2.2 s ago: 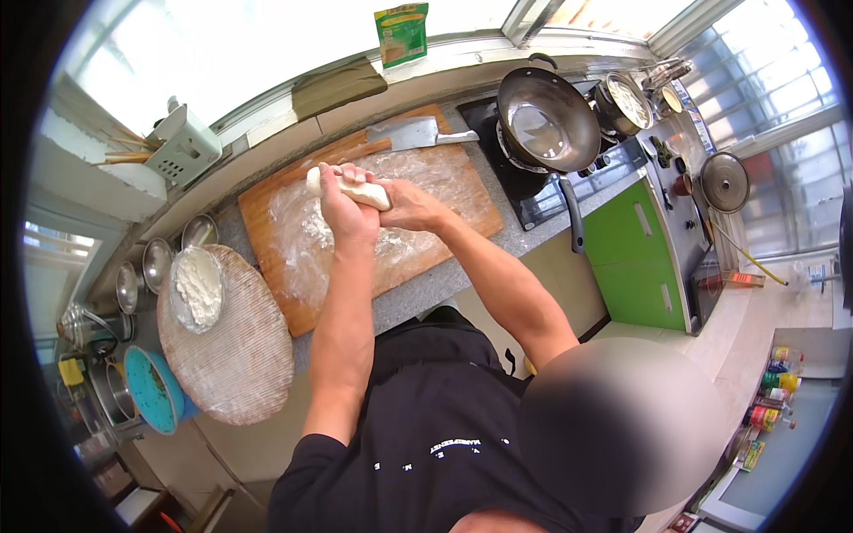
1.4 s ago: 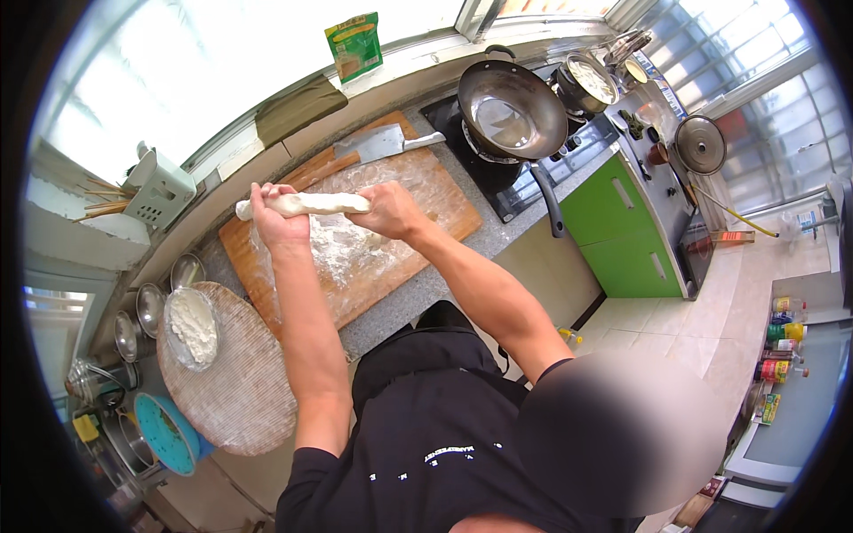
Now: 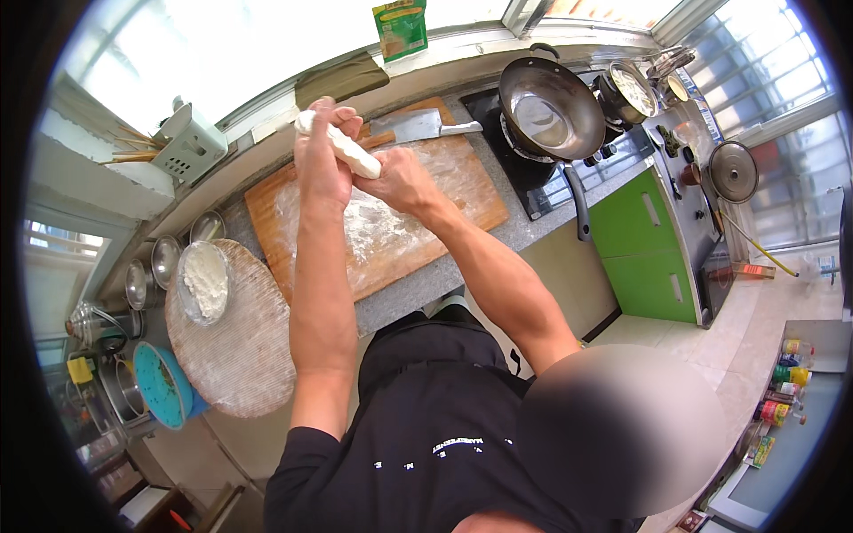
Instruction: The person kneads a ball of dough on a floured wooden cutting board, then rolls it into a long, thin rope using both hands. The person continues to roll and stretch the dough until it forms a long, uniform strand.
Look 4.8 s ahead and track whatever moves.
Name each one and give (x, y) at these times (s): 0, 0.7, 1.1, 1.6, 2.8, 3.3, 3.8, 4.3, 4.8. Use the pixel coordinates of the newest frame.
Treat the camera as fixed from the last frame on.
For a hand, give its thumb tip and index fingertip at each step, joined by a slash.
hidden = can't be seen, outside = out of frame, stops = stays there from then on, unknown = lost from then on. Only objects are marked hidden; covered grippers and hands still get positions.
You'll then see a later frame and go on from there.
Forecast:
white dough rope: (344, 147) (353, 138) (327, 160) (337, 207) (328, 240) (327, 244) (332, 265) (346, 262) (328, 259)
left hand: (320, 100)/(329, 108) (281, 89)/(293, 108) (240, 136)/(257, 150) (262, 189)/(268, 192) (391, 224)/(378, 221) (383, 245)/(366, 244) (367, 214)/(344, 197) (398, 246)/(381, 224) (372, 257)/(354, 232)
right hand: (354, 180)/(363, 176) (370, 193)/(380, 195) (390, 198)/(394, 191) (420, 195)/(422, 188) (415, 208)/(410, 201) (419, 224)/(423, 211) (390, 241)/(384, 205) (409, 247)/(404, 213) (398, 237)/(394, 206)

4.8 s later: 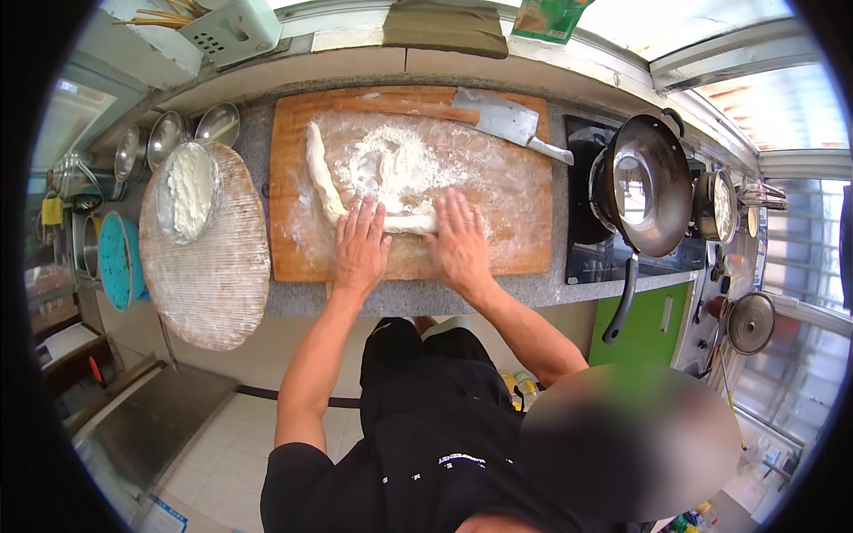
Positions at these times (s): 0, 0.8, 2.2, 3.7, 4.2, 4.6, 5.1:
white dough rope: (337, 217) (352, 216) (340, 220) (374, 212) (375, 220) (366, 214) (369, 222)
left hand: (386, 235)/(380, 200) (432, 196)/(404, 157) (341, 231)/(328, 220) (452, 224)/(441, 189) (449, 242)/(434, 202) (431, 230)/(424, 194) (438, 242)/(425, 205)
right hand: (426, 230)/(438, 194) (405, 189)/(409, 151) (419, 205)/(420, 167) (458, 218)/(456, 183) (450, 242)/(459, 208) (455, 231)/(462, 198) (434, 247)/(439, 211)

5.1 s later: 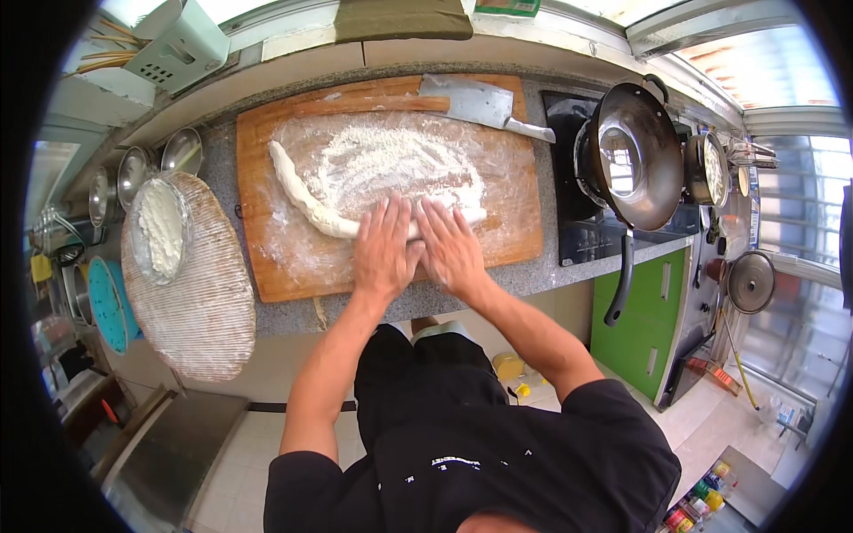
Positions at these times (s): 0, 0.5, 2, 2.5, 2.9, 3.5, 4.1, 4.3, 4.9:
left hand: (422, 240)/(404, 202) (402, 219)/(387, 185) (405, 242)/(389, 203) (425, 240)/(405, 206) (418, 199)/(398, 162) (405, 212)/(381, 177) (432, 230)/(409, 187) (432, 239)/(412, 200) (427, 181)/(407, 144)
right hand: (418, 246)/(420, 207) (429, 229)/(438, 191) (458, 222)/(474, 184) (422, 229)/(426, 193) (433, 191)/(454, 151) (449, 203)/(471, 162) (421, 239)/(426, 202) (425, 241)/(434, 200) (446, 181)/(471, 144)

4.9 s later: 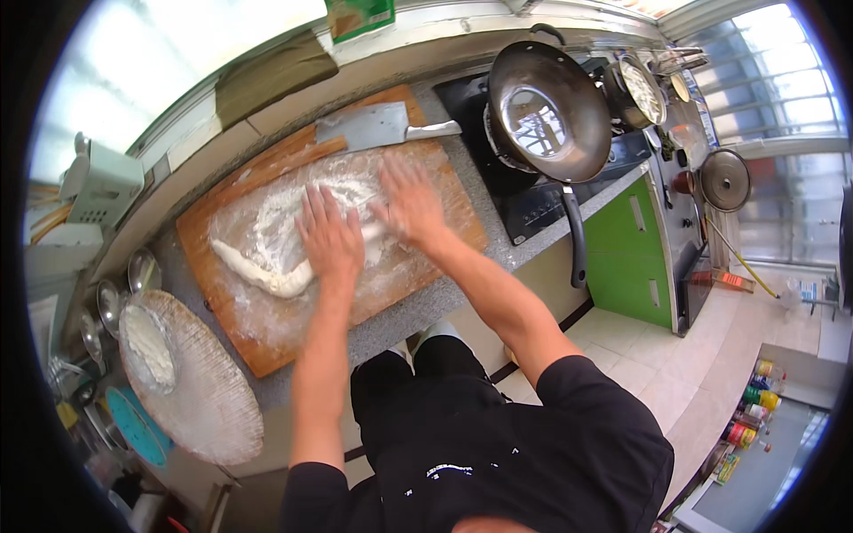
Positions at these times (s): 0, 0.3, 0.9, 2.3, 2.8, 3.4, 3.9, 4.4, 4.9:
white dough rope: (303, 274) (315, 288) (346, 277) (313, 292) (361, 275) (337, 271) (336, 275) (337, 265) (308, 256)
left hand: (358, 218)/(328, 192) (371, 286)/(352, 254) (350, 296)/(331, 265) (373, 277)/(341, 243) (353, 270)/(333, 242) (403, 233)/(377, 205) (398, 256)/(374, 226) (326, 292)/(308, 268) (301, 254)/(282, 229)
right hand: (372, 212)/(384, 169) (404, 261)/(411, 217) (354, 289)/(354, 244) (366, 281)/(360, 244) (385, 288)/(383, 240) (387, 220)/(390, 178) (386, 210)/(385, 162) (392, 242)/(373, 237) (296, 256)/(292, 208)

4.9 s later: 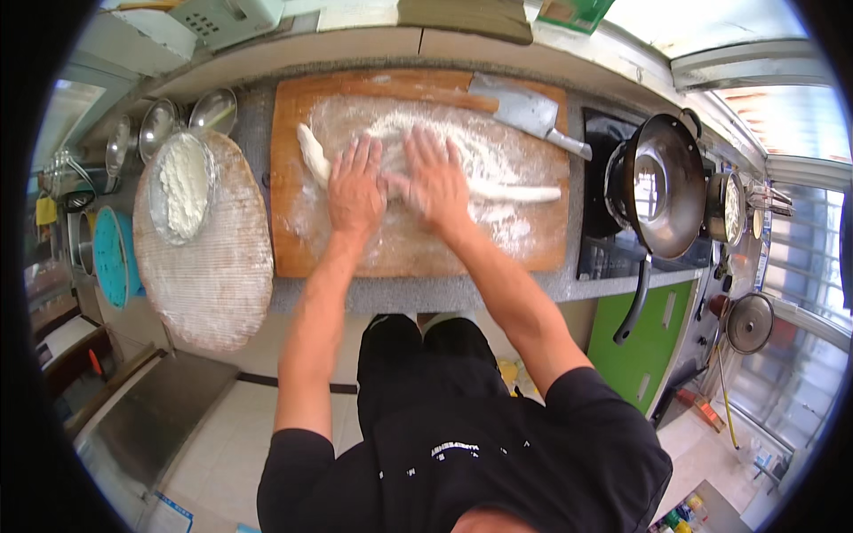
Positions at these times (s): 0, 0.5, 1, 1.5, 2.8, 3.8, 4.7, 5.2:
white dough rope: (397, 187) (393, 184) (423, 200) (416, 204) (412, 222) (397, 203) (405, 184) (382, 206)
left hand: (390, 180)/(383, 148) (381, 209)/(369, 170) (432, 208)/(419, 168) (406, 217)/(393, 175) (498, 232)/(489, 191) (482, 181)/(472, 164) (351, 174)/(332, 157) (435, 208)/(432, 177)

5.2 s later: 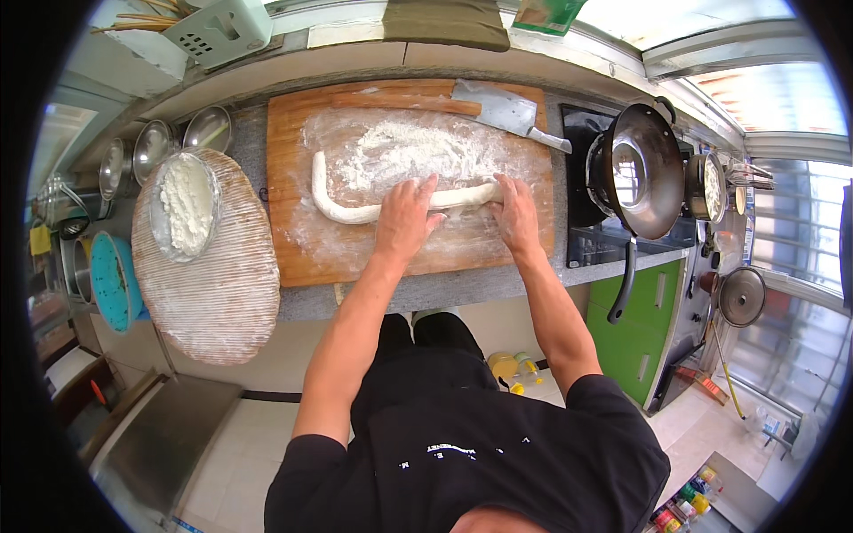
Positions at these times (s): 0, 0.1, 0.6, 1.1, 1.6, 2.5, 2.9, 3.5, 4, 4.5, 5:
white dough rope: (378, 212) (373, 214) (393, 223) (395, 216) (410, 218) (388, 219) (433, 205) (403, 212) (398, 220) (383, 239) (391, 233)
left hand: (428, 211)/(424, 181) (425, 215)/(425, 192) (467, 219)/(454, 180) (463, 219)/(451, 183) (490, 239)/(481, 205) (451, 195)/(435, 164) (430, 201)/(418, 162) (392, 230)/(384, 204) (392, 235)/(376, 199) (382, 232)/(364, 198) (362, 221)/(349, 189)
right hand: (487, 208)/(495, 178) (497, 205)/(494, 179) (459, 210)/(469, 174) (480, 205)/(494, 172) (493, 228)/(507, 195) (458, 180)/(474, 143) (456, 172)/(482, 134) (431, 202)/(445, 162) (404, 231)/(417, 188) (378, 238)/(390, 197) (395, 245)/(412, 201)

